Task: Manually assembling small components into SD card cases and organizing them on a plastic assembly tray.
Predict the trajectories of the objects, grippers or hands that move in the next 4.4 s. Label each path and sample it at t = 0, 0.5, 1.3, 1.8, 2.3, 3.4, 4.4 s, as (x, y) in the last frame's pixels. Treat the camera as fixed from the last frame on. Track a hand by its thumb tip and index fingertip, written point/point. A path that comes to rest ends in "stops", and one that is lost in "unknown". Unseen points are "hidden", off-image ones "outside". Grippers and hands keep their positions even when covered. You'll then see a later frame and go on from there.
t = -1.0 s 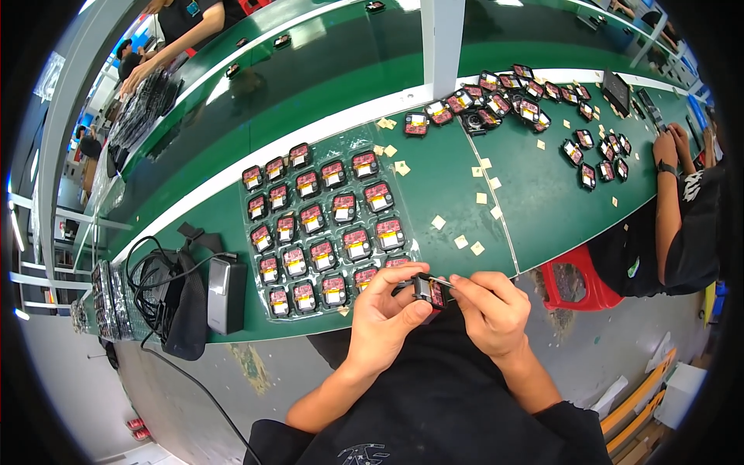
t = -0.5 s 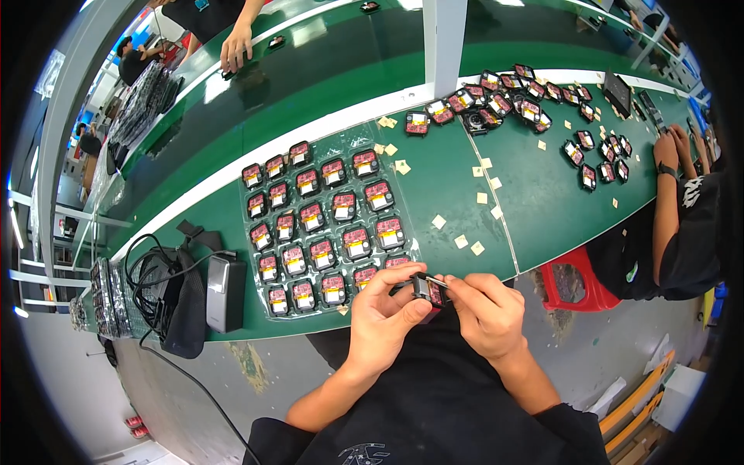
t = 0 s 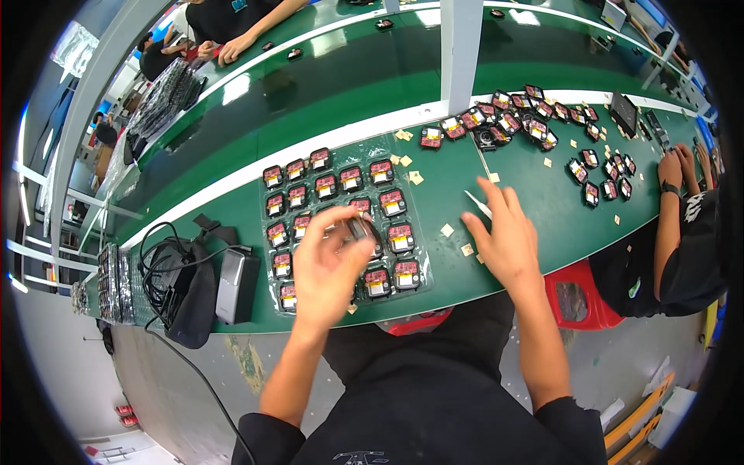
black case with pink and yellow label: (362, 234) (345, 153) stops
black case with pink and yellow label: (431, 137) (445, 170) (447, 285) (421, 276) (426, 285) (422, 289) (373, 141)
black case with pink and yellow label: (485, 138) (485, 138) (485, 138) (485, 138) (485, 138) (485, 138) (496, 205)
metal tweezers: (479, 205) (443, 187) (467, 305) (470, 303) (448, 282) (458, 272) (500, 219)
left hand: (376, 245)/(356, 217) (357, 159)/(347, 155) (429, 294)/(442, 257) (403, 288)/(416, 250) (414, 299)/(424, 259) (414, 303)/(418, 264) (380, 156)/(374, 147)
right hand: (473, 215)/(480, 183) (436, 201)/(443, 178) (441, 320)/(465, 275) (452, 314)/(465, 289) (457, 290)/(459, 276) (463, 276)/(461, 265) (496, 217)/(506, 205)

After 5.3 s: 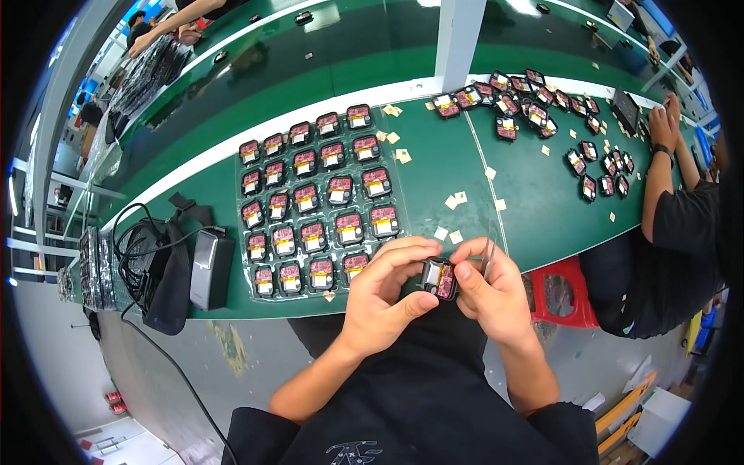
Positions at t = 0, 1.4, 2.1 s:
black case with pink and yellow label: (438, 279) (419, 284) (416, 288)
metal tweezers: (487, 258) (440, 277) (441, 282)
left hand: (437, 308)/(430, 246) (421, 306)/(415, 259) (419, 306)/(414, 262)
right hand: (461, 267)/(448, 265) (447, 284)/(451, 272) (446, 285)/(451, 278)

